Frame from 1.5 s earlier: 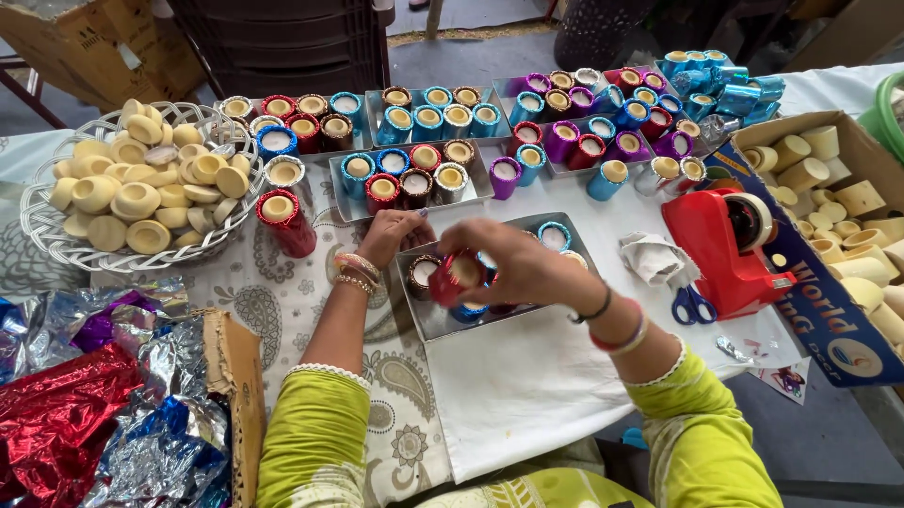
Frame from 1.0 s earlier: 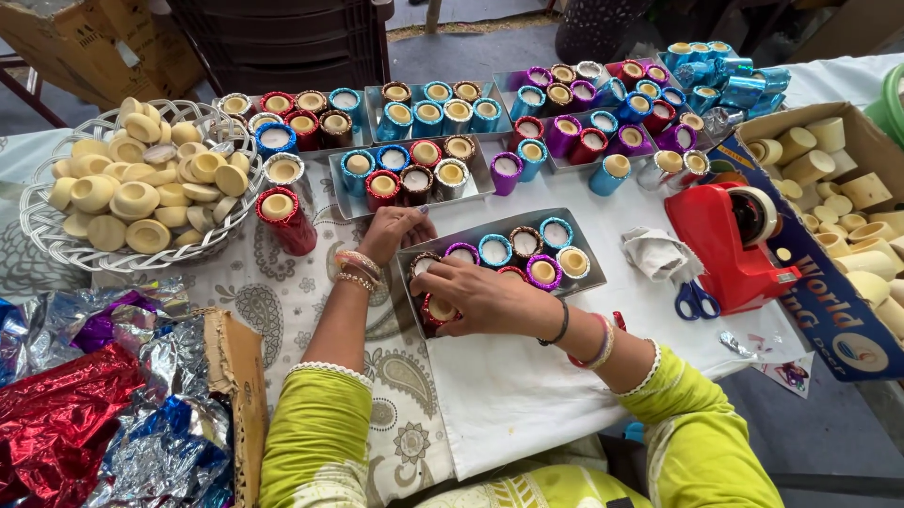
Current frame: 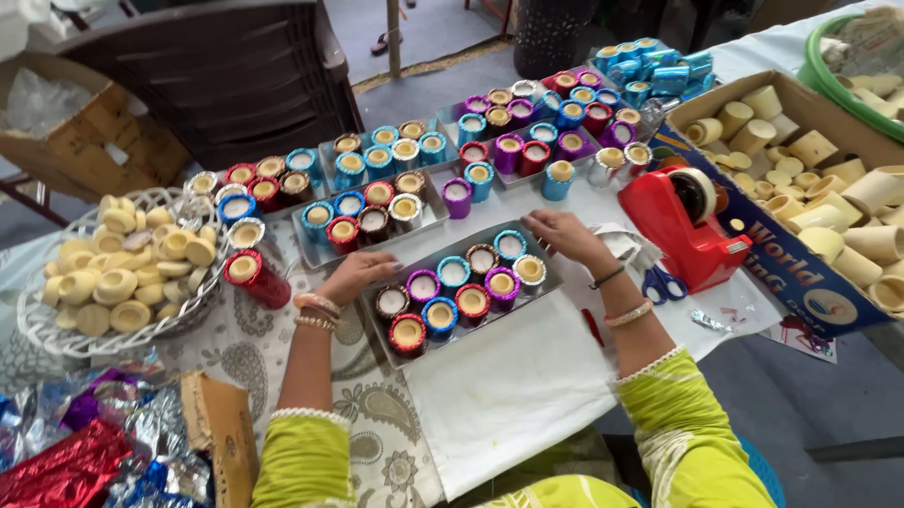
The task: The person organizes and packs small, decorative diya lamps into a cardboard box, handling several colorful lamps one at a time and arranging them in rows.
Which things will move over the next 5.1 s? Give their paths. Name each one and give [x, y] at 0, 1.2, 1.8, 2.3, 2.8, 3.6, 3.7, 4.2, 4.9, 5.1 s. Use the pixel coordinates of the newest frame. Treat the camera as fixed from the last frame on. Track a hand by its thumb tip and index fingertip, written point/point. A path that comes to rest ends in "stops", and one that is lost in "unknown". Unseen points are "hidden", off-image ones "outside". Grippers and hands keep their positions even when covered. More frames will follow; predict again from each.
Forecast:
purple foil lamp: [456, 198] [458, 194] [530, 155] [588, 180] stops
light blue foil lamp: [479, 181] [479, 181] [479, 181] [479, 181] [485, 179] [496, 176] [515, 172] [543, 175] [530, 198] [536, 193]
left hand: [395, 267]/[398, 271] [462, 204]/[451, 166] [533, 164]/[533, 116] [584, 187]/[597, 149] [545, 154]/[542, 136] [498, 189]/[484, 162] [514, 187]/[500, 157] [543, 191]/[537, 159] [524, 203]/[532, 178] [525, 206]/[537, 162]
right hand: [526, 221]/[525, 229] [531, 206]/[534, 241] [521, 219]/[530, 241] [523, 225]/[530, 243] [523, 228]/[533, 244] [524, 230]/[533, 245] [524, 230]/[533, 247] [528, 229]/[532, 215] [541, 227]/[546, 211] [538, 222]/[543, 218]

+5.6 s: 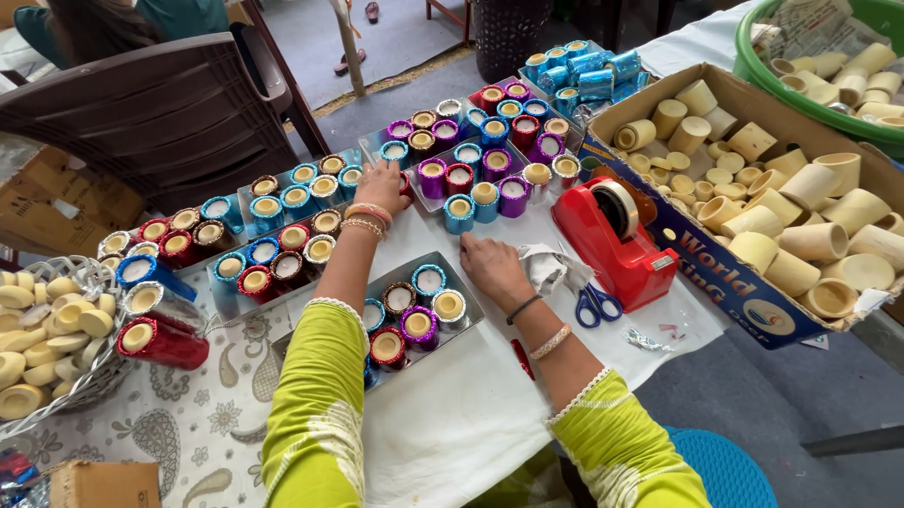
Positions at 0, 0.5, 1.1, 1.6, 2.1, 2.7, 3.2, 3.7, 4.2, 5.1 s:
red foil lamp with white top: [403, 186] [373, 177] [166, 249] [217, 234] [292, 166] [377, 128] [377, 131] [380, 133] [379, 130] [376, 142]
left hand: [405, 202]/[393, 174] [381, 190]/[365, 161] [177, 258]/[149, 228] [215, 243]/[199, 216] [298, 179]/[277, 147] [373, 141]/[370, 110] [382, 145]/[373, 122] [384, 144]/[376, 120] [384, 129]/[374, 125] [301, 186]/[295, 194]
right hand: [464, 250]/[469, 246] [468, 253]/[472, 247] [465, 257]/[471, 250] [466, 256]/[472, 250] [463, 258]/[470, 251] [461, 261]/[468, 254] [456, 264]/[465, 257] [454, 265]/[464, 258] [454, 265]/[462, 257] [450, 252]/[453, 259]

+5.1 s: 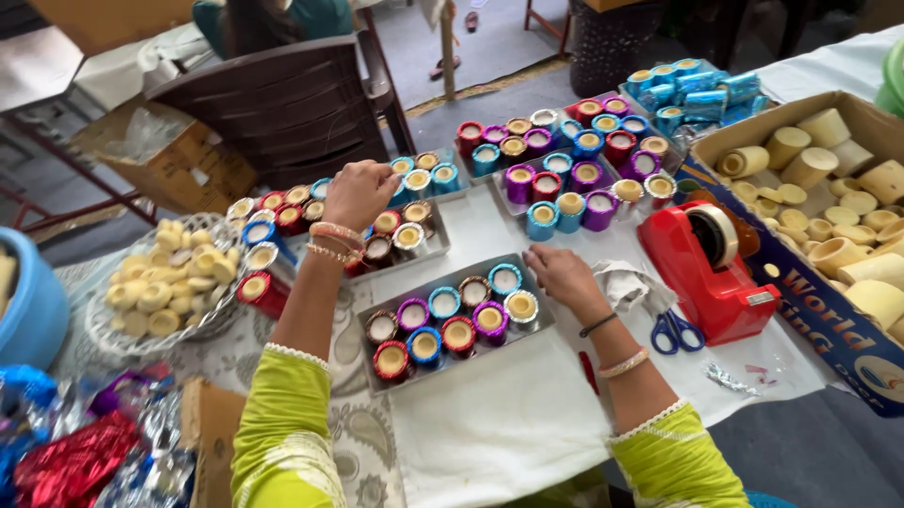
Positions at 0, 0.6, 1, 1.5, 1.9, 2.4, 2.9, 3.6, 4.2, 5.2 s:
red foil lamp with tan top: [391, 361] [391, 361] [391, 361] [391, 361] [391, 361] [391, 361] [391, 361] [390, 353] [382, 349] [367, 342]
grey cardboard box of ten lamps: [455, 322] [455, 322] [455, 322] [455, 322] [455, 322] [455, 322] [456, 326] [455, 317] [448, 318] [436, 310]
grey cardboard box of eight lamps: [388, 240] [374, 242] [387, 244] [435, 228] [443, 223] [437, 228] stops
left hand: [398, 177]/[391, 183] [324, 263]/[311, 250] [326, 270]/[326, 248] [376, 252]/[372, 225] [385, 251]/[374, 224] [388, 253]/[376, 231] [360, 287]/[375, 289] [346, 306]/[360, 291] [349, 302]/[357, 292] [335, 321]/[364, 300]
right hand: [527, 257]/[529, 264] [519, 255]/[523, 259] [520, 257]/[523, 261] [519, 259]/[522, 261] [520, 258]/[523, 261] [525, 248]/[524, 250] [526, 255]/[522, 252] [537, 248]/[524, 245] [526, 253]/[515, 258] [517, 250]/[503, 248]

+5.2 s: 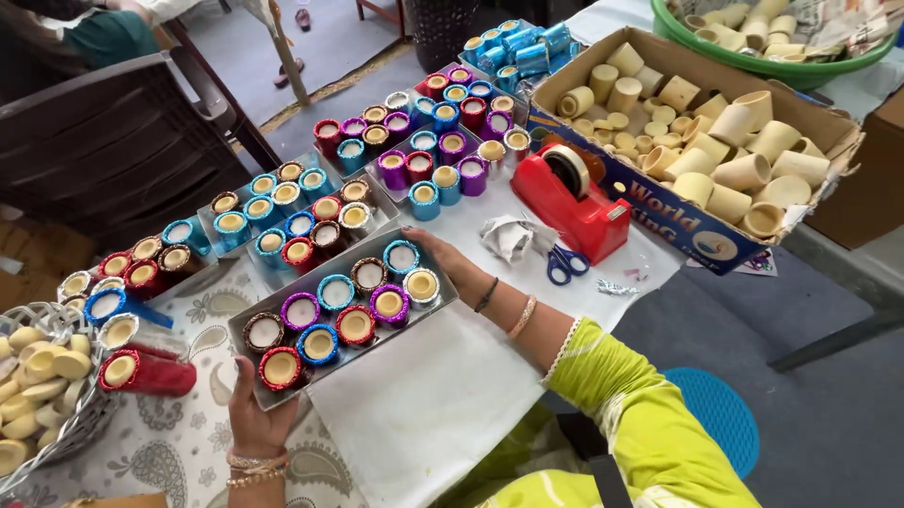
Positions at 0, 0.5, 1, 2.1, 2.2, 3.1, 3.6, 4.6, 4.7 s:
red foil lamp with tan top: [280, 368] [266, 368] [248, 363] [137, 290] [125, 261] [186, 253] [193, 244] [208, 210] [209, 209]
grey cardboard box of ten lamps: [343, 312] [321, 303] [286, 286] [241, 227] [234, 205] [278, 214] [285, 207] [305, 189] [306, 188]
white wicker basket of wooden caps: [35, 395] [35, 395] [35, 395] [35, 395] [35, 395] [48, 340] [28, 344] outside outside
left hand: [237, 359]/[266, 327] [225, 360]/[243, 334] [212, 375]/[218, 357] [90, 341]/[129, 311] [59, 323]/[60, 313] [2, 289]/[17, 276] [32, 279]/[41, 267] outside [14, 296]/outside
right hand: [410, 232]/[396, 235] [414, 224]/[384, 239] [412, 230]/[390, 244] [357, 170]/[331, 173] [358, 158]/[328, 160] [385, 187]/[368, 189] [390, 185]/[373, 185] [406, 177]/[387, 177] [407, 178]/[387, 176]

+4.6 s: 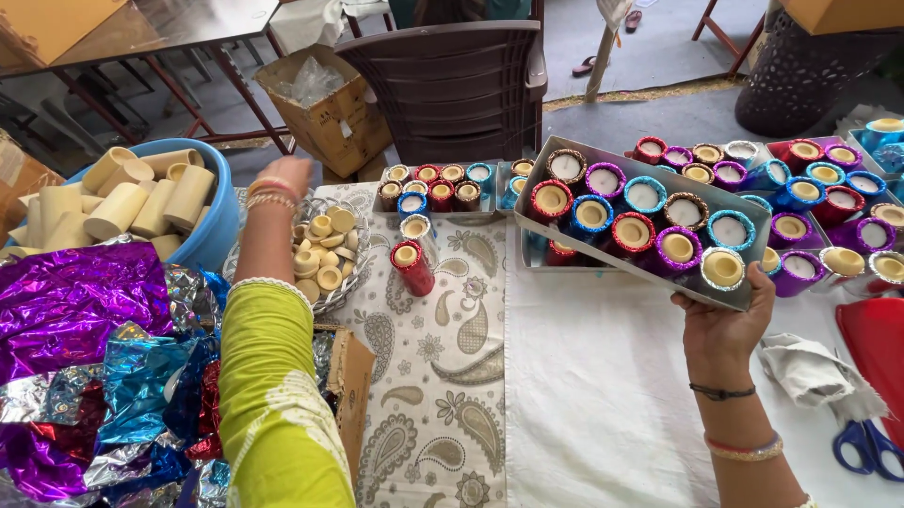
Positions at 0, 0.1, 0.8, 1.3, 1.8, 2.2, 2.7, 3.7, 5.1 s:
red foil lamp with tan top: [551, 200] [553, 201] [556, 205] [550, 208] [548, 212] [552, 212] [558, 208] [547, 219] [513, 247]
grey cardboard box of ten lamps: [643, 223] [644, 223] [640, 223] [635, 225] [632, 227] [634, 228] [639, 223] [627, 228] [584, 242]
dark blue foil lamp: [412, 206] [412, 206] [424, 192] [408, 199] [409, 202] [417, 182] [394, 185] [377, 286] [372, 280]
silver foil lamp: [415, 230] [415, 230] [428, 225] [420, 225] [412, 224] [405, 223] [394, 229] [370, 325] [356, 308]
tall red foil lamp: [411, 267] [411, 267] [411, 267] [411, 267] [411, 267] [411, 267] [411, 267] [411, 267] [420, 359]
left hand: [305, 181]/[304, 175] [362, 179]/[351, 174] [436, 241]/[436, 195] [412, 239]/[414, 193] [409, 237]/[413, 193] [413, 217]/[421, 169] [389, 224]/[399, 165] [370, 318]/[380, 270] [410, 367]/[417, 327]
right hand: [760, 266]/[728, 249] [760, 267]/[729, 248] [752, 264]/[722, 251] [748, 265]/[719, 251] [744, 264]/[712, 252] [743, 264]/[713, 251] [741, 261]/[717, 248] [728, 261]/[706, 250] [691, 264]/[667, 254]

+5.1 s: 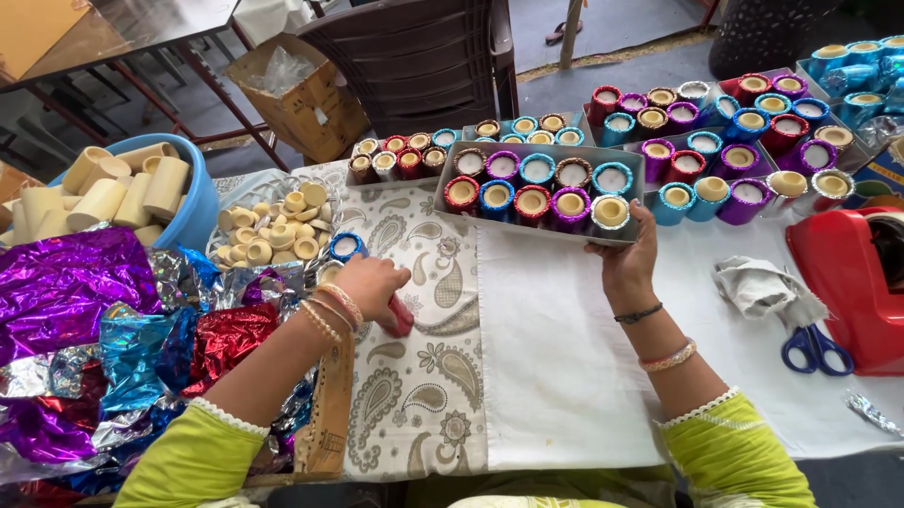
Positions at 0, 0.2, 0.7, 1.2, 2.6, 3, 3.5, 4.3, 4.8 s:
red foil lamp with tan top: [462, 193] [424, 207] [356, 213] [336, 223] stops
grey cardboard box of ten lamps: [538, 192] [506, 196] [428, 187] [412, 201] [399, 212] stops
dark blue foil lamp: [346, 248] hidden hidden hidden [354, 250] [354, 252] [352, 254] [323, 263] [323, 263]
tall red foil lamp: [394, 313] [371, 315] [371, 315] [371, 315] [371, 315] [371, 315] [371, 315] [371, 315] [365, 324]
left hand: [389, 327]/[393, 290] [380, 282]/[372, 253] [390, 279]/[376, 246] [386, 284]/[370, 253] [376, 285]/[358, 256] [374, 280]/[358, 255] [371, 277]/[356, 255] [325, 249]/[326, 236] [375, 319]/[371, 285]
right hand: [638, 204]/[618, 198] [606, 201]/[588, 195] [506, 185]/[511, 170] [482, 196]/[484, 186] [454, 251]/[448, 197] [464, 241]/[464, 188] [511, 241]/[507, 198] [456, 265]/[468, 250] [397, 348]/[378, 307]

